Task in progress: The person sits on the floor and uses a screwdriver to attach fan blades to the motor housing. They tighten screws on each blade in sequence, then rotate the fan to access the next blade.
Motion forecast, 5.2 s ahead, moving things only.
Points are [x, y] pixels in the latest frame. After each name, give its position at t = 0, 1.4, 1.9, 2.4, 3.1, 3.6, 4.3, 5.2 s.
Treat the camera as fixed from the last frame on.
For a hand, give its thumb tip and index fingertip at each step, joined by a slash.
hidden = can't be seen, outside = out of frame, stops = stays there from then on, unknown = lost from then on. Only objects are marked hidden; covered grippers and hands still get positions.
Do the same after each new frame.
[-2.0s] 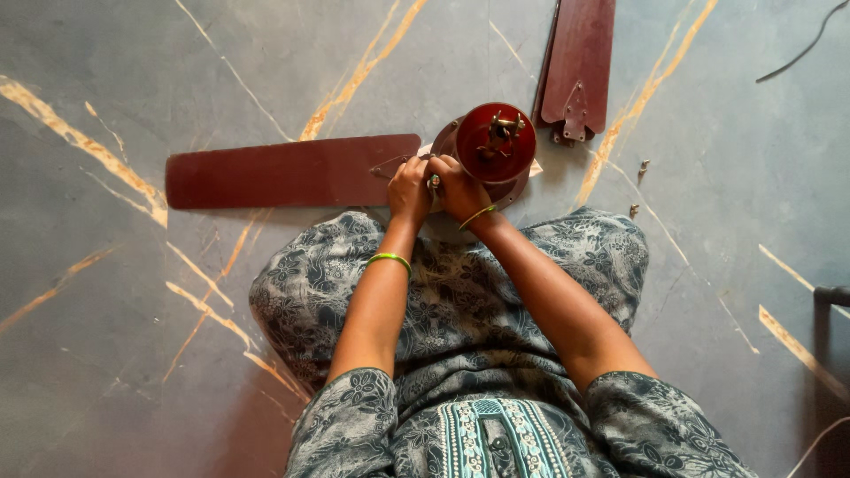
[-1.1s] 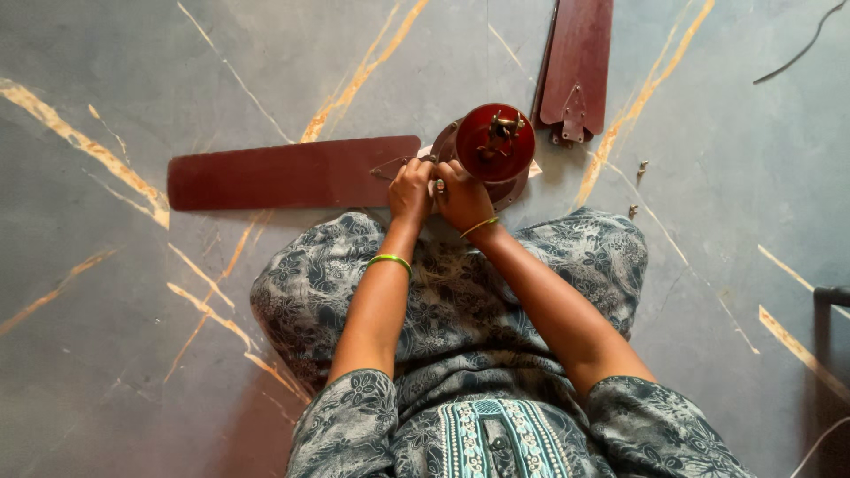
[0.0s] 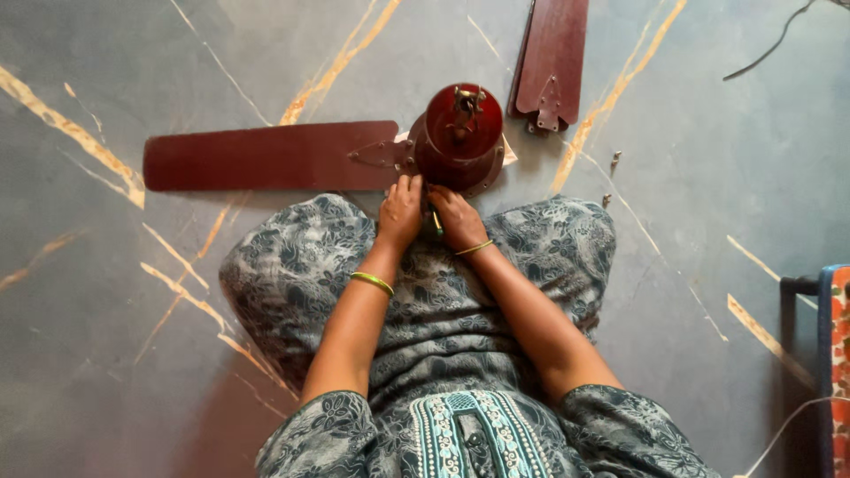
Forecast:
green-handled screwdriver: [436, 222] [448, 215] [456, 205] [456, 212] [453, 216] [435, 218] [413, 178] hidden
left hand: [413, 200]/[416, 181] [439, 239]/[430, 240] [442, 242]/[434, 241] [444, 243]/[439, 241] [444, 254]/[443, 251] [396, 184]/[393, 174] [409, 165]/[411, 166] [400, 158]/[401, 152]
right hand: [439, 212]/[430, 195] [438, 212]/[441, 199] [435, 201]/[439, 194] [436, 212]/[437, 203] [437, 215]/[442, 208] [419, 218]/[426, 210] [404, 180]/[402, 175] [404, 169]/[398, 160]

